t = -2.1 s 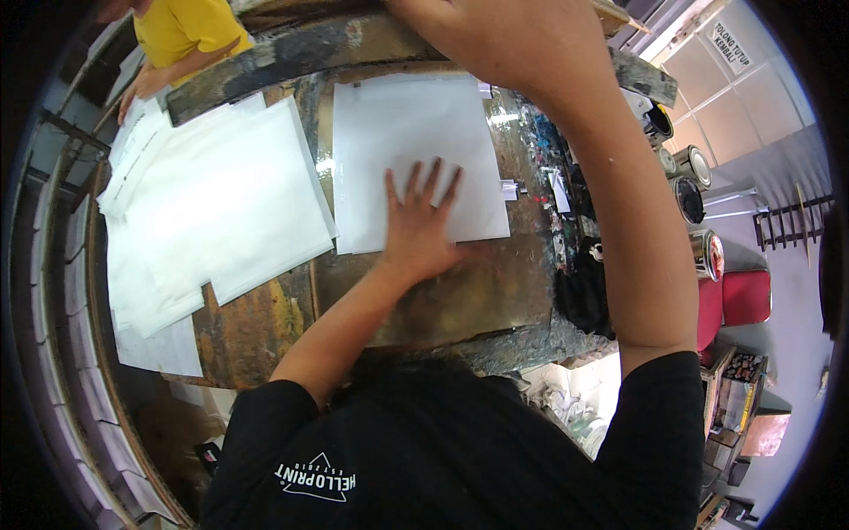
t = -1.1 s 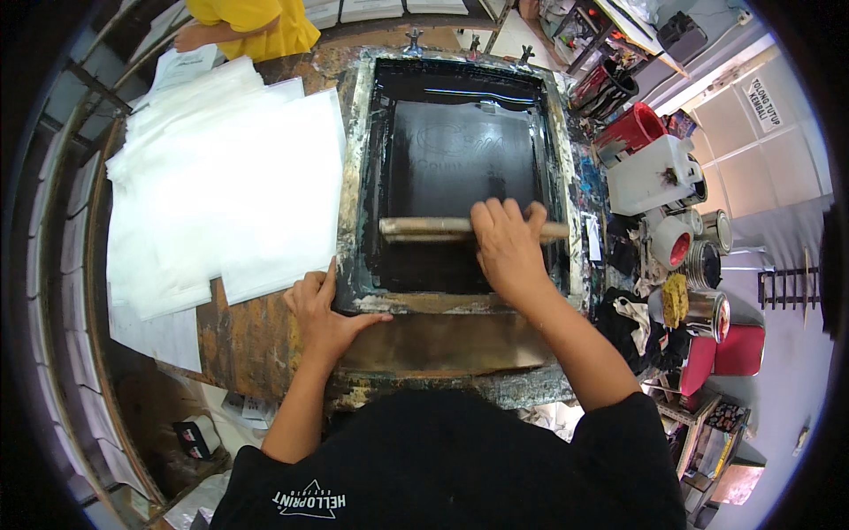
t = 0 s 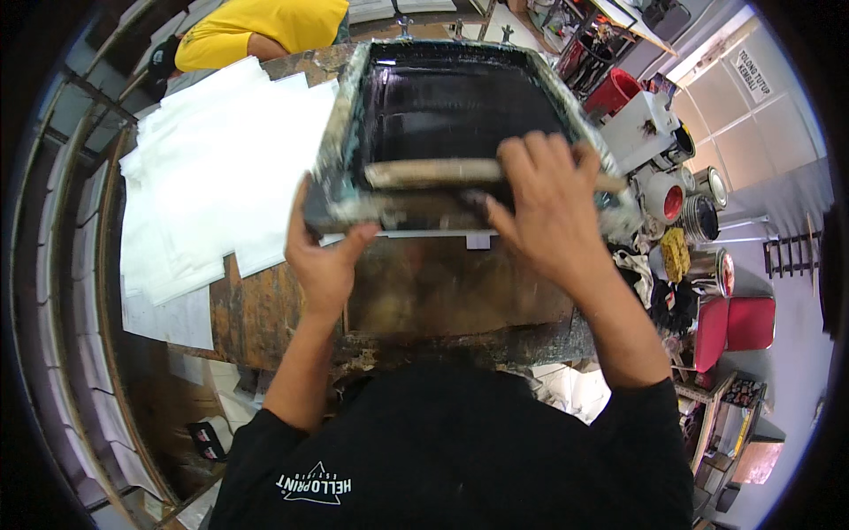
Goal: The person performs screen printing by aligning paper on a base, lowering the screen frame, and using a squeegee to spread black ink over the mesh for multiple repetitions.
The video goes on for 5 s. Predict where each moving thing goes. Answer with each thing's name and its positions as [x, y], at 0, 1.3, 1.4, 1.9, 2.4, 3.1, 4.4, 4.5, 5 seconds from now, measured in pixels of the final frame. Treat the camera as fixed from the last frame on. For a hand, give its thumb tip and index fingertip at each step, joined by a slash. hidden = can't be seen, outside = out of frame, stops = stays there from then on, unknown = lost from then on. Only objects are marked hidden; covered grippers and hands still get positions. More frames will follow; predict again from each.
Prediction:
wooden screen printing frame: [462, 132] [435, 59] [430, 58] [442, 58] [481, 28] [474, 55] [448, 153] [447, 152] [457, 152]
wooden squeegee: [491, 172] [479, 5] [482, 8] [487, 8] outside [493, 9] [458, 92] [460, 110] [468, 210]
white printing sheet: hidden [328, 182] [293, 185] [215, 208] [215, 208] [215, 208] [215, 208] [215, 208] hidden
white printing sheet: hidden hidden hidden [303, 187] [492, 139] [472, 159] stops
left hand: [379, 222]/[308, 172] [225, 217]/[230, 221] [199, 240]/[203, 245] [416, 244]/[384, 190] [524, 280]/[514, 206] [372, 231]/[313, 181] [391, 288]/[342, 232] [389, 287]/[342, 232] [388, 276]/[343, 232]
right hand: [499, 195]/[506, 152] [506, 5]/[545, 30] [521, 26]/outside [510, 17]/outside outside/[534, 11] outside/[539, 19] [466, 102]/[459, 80] [468, 121]/[462, 99] [477, 216]/[472, 204]

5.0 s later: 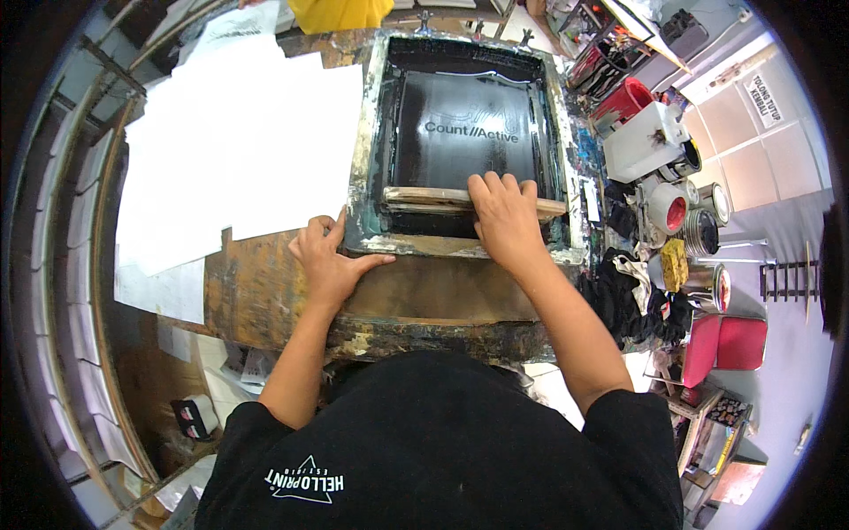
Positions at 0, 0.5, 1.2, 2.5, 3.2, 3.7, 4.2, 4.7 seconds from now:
wooden screen printing frame: [467, 143] [470, 100] [459, 16] [433, 42] [447, 45] [432, 57] [473, 42] [505, 27]
wooden squeegee: [474, 201] [503, 106] hidden [552, 23] [529, 34] [516, 22] outside outside
white printing sheet: [488, 145] [488, 145] [462, 153] [218, 176] stops
white printing sheet: hidden hidden hidden [321, 152] [325, 149] [322, 140] [436, 149] [462, 151]
left hand: [387, 261]/[346, 213] [330, 159]/[272, 119] [409, 79]/[403, 75] [367, 189]/[359, 156] [370, 183]/[359, 158] [373, 151]/[374, 138] [505, 258]/[487, 181] [538, 272]/[525, 197]
right hand: [482, 208]/[478, 196] [500, 132]/[531, 107] outside/[571, 8] [568, 27]/[589, 13] [537, 43]/[564, 25] [539, 34]/[562, 16] outside/[561, 32] outside/[556, 25]

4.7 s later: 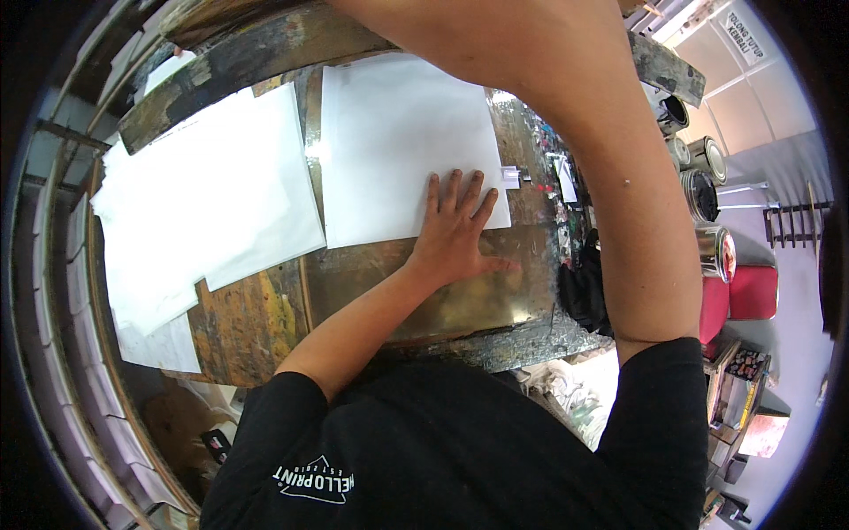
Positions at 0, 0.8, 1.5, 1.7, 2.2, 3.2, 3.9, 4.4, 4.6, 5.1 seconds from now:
wooden screen printing frame: [345, 29] [391, 144] [405, 151] [398, 141] [388, 134] outside [307, 40] [337, 60] [330, 35] [359, 8]
wooden squeegee: [252, 11] [426, 166] [419, 95] [417, 55] [435, 206] hidden outside outside outside outside
white printing sheet: [409, 152] hidden hidden hidden hidden [418, 156] [244, 204] [182, 229] stops
white printing sheet: hidden hidden hidden hidden hidden hidden hidden [248, 183] [235, 174] [413, 153]
left hand: [513, 269]/[488, 188] [344, 280]/[292, 228] [357, 305]/[300, 249] [358, 303]/[299, 242] [350, 283]/[284, 231] [343, 80]/[338, 78] [160, 267]/[161, 273] [299, 215]/[292, 192] [281, 194]/[285, 181] [489, 257]/[468, 174]
right hand: outside [441, 189]/[430, 147] [432, 103]/[420, 84] [431, 69]/[416, 40] [459, 227]/[443, 183] outside outside outside outside outside

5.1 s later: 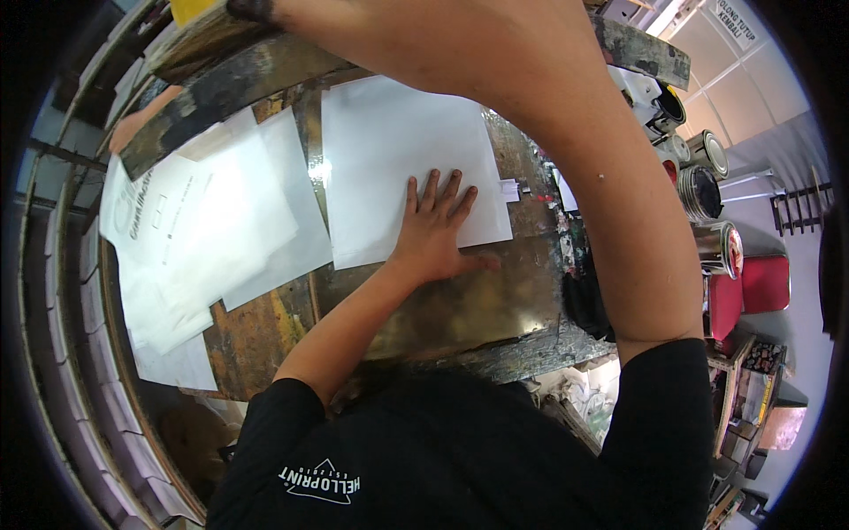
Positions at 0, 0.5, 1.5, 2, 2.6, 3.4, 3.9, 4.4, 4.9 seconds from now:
wooden screen printing frame: [325, 56] [329, 51] [403, 160] [401, 166] [406, 163] [333, 100] [311, 40] [298, 81] [305, 91]
wooden squeegee: [239, 29] [352, 48] [405, 66] [404, 81] [435, 241] [349, 24] [276, 7] [330, 7] [364, 15]
white printing sheet: [411, 172] [410, 167] hidden hidden hidden [359, 187] [420, 165] [265, 209] [106, 199]
white printing sheet: [295, 225] [295, 225] [295, 225] [295, 225] [295, 225] [295, 225] [295, 225] [285, 217] [277, 208]
left hand: [493, 269]/[469, 189] [505, 273]/[483, 194] [367, 316]/[306, 264] [367, 318]/[308, 266] [362, 306]/[312, 265] [271, 144]/[267, 139] [340, 102]/[335, 101] [183, 266]/[189, 267] [314, 256]/[296, 231]
right hand: outside/[407, 10] outside/[395, 2] [420, 79]/[406, 57] [416, 87]/[402, 72] [445, 234]/[435, 228] [338, 31]/outside outside [346, 6]/outside [389, 22]/outside

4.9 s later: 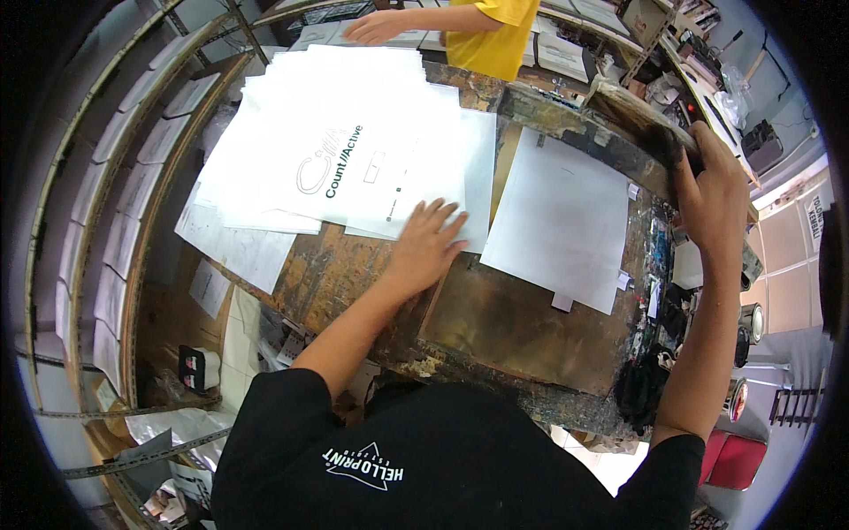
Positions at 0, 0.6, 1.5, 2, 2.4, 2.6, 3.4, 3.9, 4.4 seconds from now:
wooden screen printing frame: [590, 132] [623, 137] [648, 143] [572, 216] [564, 216] [562, 217] [582, 216] [627, 133] [624, 118]
wooden squeegee: [657, 126] [651, 108] [648, 104] [579, 263] [572, 245] [581, 199] [586, 275] hidden hidden
white printing sheet: [451, 183] [525, 206] [580, 221] [580, 221] [580, 221] [580, 221] [580, 221] [580, 221] [564, 223]
left hand: [457, 240]/[455, 212] [545, 319]/[552, 250] [584, 269]/[573, 202] [475, 299]/[453, 236] [467, 313]/[448, 244] [466, 315]/[447, 244] [488, 291]/[456, 221] [510, 132]/[500, 124] [533, 148]/[532, 141]
right hand: [672, 146]/[691, 138] [672, 112]/[688, 104] [672, 109]/[688, 121] [581, 284]/[590, 253] [582, 258]/[582, 238] [587, 212]/[588, 190] [590, 289]/[598, 260] [676, 106]/[694, 148] [696, 74]/[706, 130]

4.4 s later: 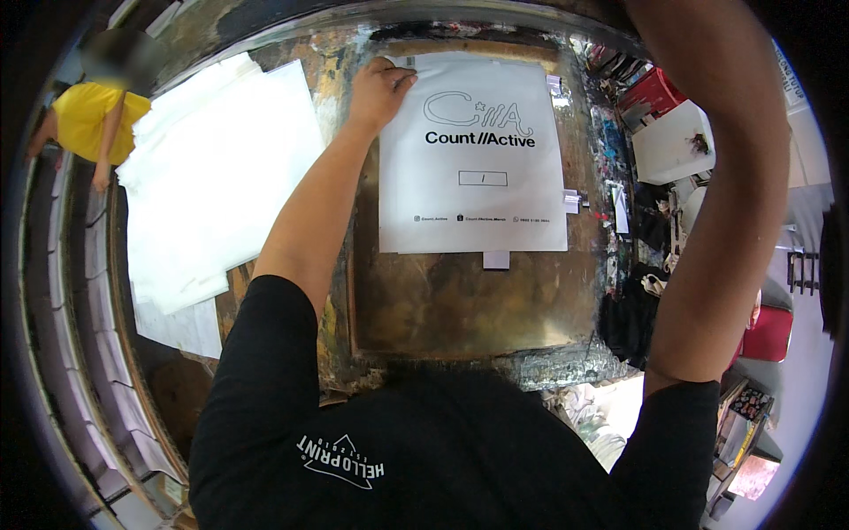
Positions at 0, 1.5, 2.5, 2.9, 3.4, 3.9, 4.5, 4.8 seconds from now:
wooden screen printing frame: [424, 7] [435, 33] [548, 40] [506, 15] [478, 139] [466, 151] stops
wooden squeegee: hidden outside outside [495, 87] [504, 153] [477, 43] [480, 82] [486, 188]
white printing sheet: [474, 156] [115, 296] [115, 296] [115, 296] [115, 296] [115, 296] hidden hidden
white printing sheet: hidden [263, 158] [489, 163] [486, 163] hidden hidden hidden hidden
left hand: [412, 80]/[409, 72] [290, 212]/[279, 188] [530, 299]/[526, 214] [533, 304]/[534, 223] [367, 270]/[301, 194] [401, 306]/[341, 240] [398, 301]/[347, 241] [398, 296]/[347, 239]

